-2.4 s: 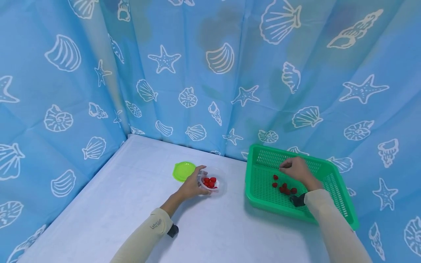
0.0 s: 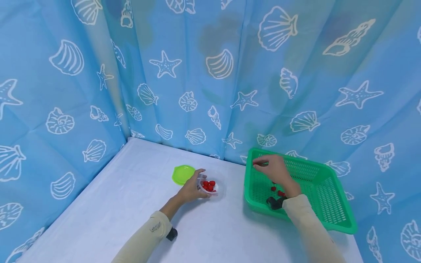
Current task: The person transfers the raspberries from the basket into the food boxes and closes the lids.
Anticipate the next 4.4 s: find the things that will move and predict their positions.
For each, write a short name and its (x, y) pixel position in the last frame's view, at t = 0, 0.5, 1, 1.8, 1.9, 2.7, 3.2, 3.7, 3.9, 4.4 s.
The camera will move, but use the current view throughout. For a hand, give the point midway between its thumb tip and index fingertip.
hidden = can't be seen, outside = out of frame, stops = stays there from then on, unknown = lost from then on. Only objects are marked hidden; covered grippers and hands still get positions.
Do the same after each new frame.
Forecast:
red raspberry: (254, 164) (229, 168) (216, 177) (212, 184) (212, 184) hidden hidden hidden hidden hidden
right hand: (254, 163) (230, 168) (217, 176) (212, 183) (212, 183) (244, 161) (283, 167) (294, 186) (293, 190) (291, 191)

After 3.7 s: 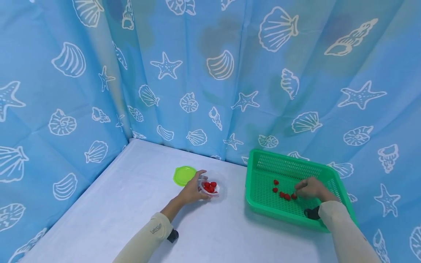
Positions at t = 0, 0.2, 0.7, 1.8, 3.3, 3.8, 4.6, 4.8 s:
red raspberry: (294, 197) (294, 197) (294, 196) (285, 173) (218, 175) (216, 183) hidden hidden
right hand: (296, 188) (295, 192) (293, 192) (283, 173) (219, 173) (215, 181) (217, 176) (229, 163)

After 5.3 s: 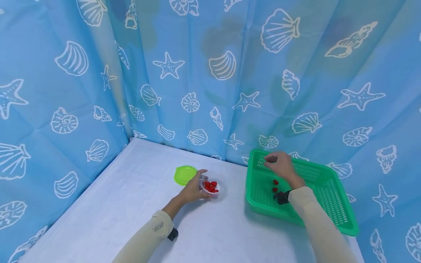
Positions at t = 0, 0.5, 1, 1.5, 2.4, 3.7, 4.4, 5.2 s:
red raspberry: (276, 183) (276, 182) (276, 182) (274, 173) (252, 162) (213, 185) (214, 184) hidden
right hand: (265, 160) (273, 177) (274, 179) (272, 172) (253, 162) (216, 183) (217, 182) (266, 162)

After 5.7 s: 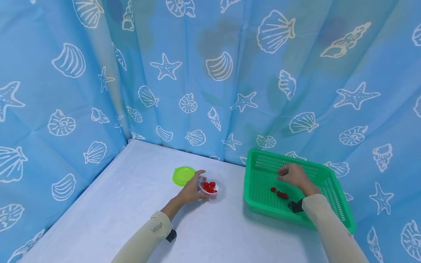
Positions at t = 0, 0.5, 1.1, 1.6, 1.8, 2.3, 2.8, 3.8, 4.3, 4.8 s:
red raspberry: (285, 197) (285, 197) (285, 194) (286, 191) (283, 184) (269, 175) (250, 170) (217, 181) (215, 182) (216, 184)
right hand: (277, 173) (285, 187) (285, 193) (286, 188) (282, 183) (269, 174) (250, 169) (217, 180) stops

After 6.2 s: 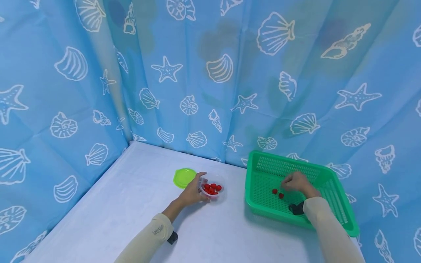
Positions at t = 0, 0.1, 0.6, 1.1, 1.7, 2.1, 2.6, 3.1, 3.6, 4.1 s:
red raspberry: (281, 196) (281, 196) (280, 195) (282, 191) (279, 172) (264, 166) (242, 170) (225, 179) (220, 186) (217, 186)
right hand: (284, 184) (286, 187) (281, 191) (282, 185) (277, 170) (263, 164) (242, 169) (225, 176) (219, 183) (217, 185)

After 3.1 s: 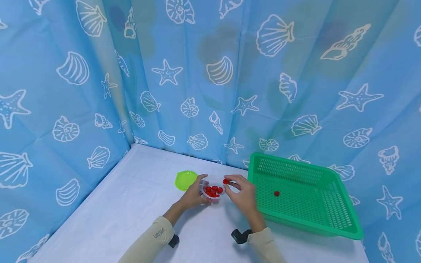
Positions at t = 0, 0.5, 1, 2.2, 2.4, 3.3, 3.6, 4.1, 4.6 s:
red raspberry: (226, 181) (221, 188) (218, 189) hidden hidden hidden hidden hidden hidden
right hand: (226, 179) (220, 185) (218, 187) (227, 169) (242, 161) (272, 185) (274, 188) (275, 189) (275, 184)

